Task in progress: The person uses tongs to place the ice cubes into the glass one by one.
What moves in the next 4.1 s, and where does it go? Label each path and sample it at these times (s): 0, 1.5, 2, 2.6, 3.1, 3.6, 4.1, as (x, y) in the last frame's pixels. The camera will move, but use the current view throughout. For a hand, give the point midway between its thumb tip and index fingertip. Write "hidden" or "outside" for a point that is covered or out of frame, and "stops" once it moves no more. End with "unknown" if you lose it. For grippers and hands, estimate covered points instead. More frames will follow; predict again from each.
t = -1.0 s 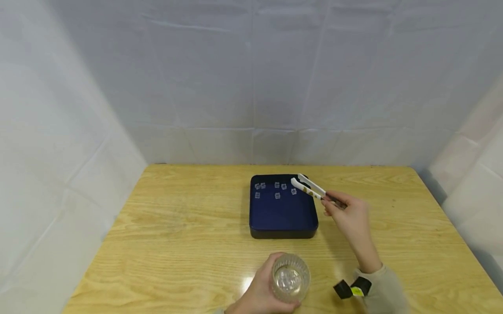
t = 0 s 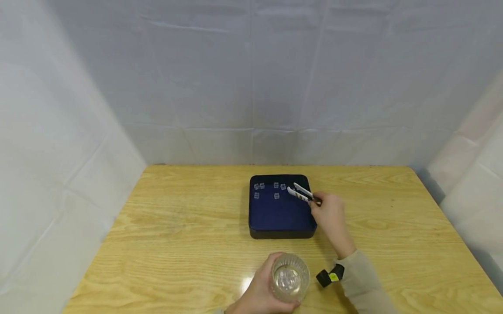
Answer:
white-tipped metal tongs: (304, 194) (305, 199) (305, 198) (308, 198) (311, 201) (316, 208) (326, 223)
clear ice cube: (292, 191) (293, 193) (293, 192) (291, 191) (290, 193) (289, 197) (292, 211)
right hand: (303, 198) (302, 201) (305, 201) (308, 201) (312, 205) (319, 211) (329, 227)

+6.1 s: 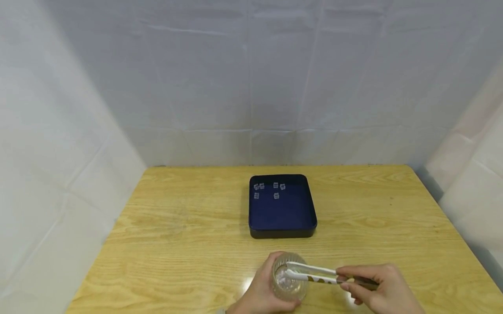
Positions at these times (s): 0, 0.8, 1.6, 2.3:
white-tipped metal tongs: (328, 276) (328, 272) (331, 247) (320, 210)
right hand: (329, 273) (332, 269) (332, 248) (320, 212)

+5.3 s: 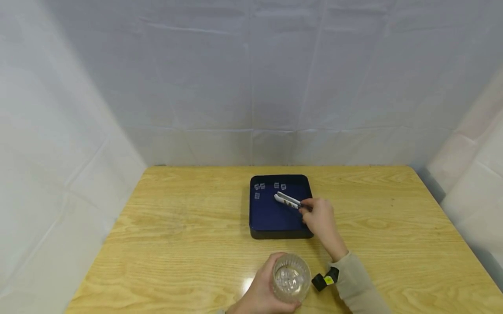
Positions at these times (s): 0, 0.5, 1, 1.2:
white-tipped metal tongs: (292, 201) (293, 201) (300, 199) (303, 199)
right hand: (292, 205) (296, 204) (302, 202) (304, 202)

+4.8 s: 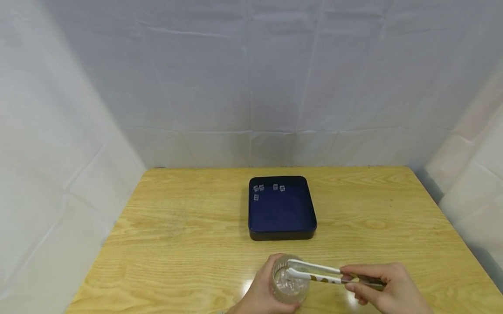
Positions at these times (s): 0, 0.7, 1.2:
white-tipped metal tongs: (331, 274) (329, 256) (326, 231)
right hand: (335, 272) (330, 257) (327, 234)

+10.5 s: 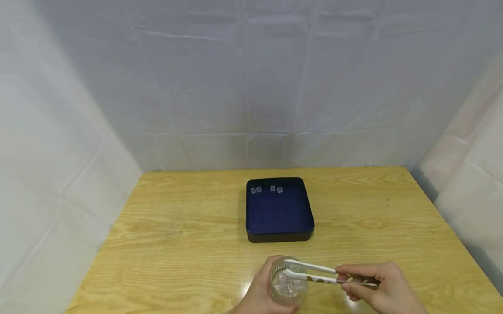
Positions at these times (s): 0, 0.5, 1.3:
white-tipped metal tongs: (326, 275) (326, 266) (317, 219)
right hand: (330, 272) (328, 265) (318, 221)

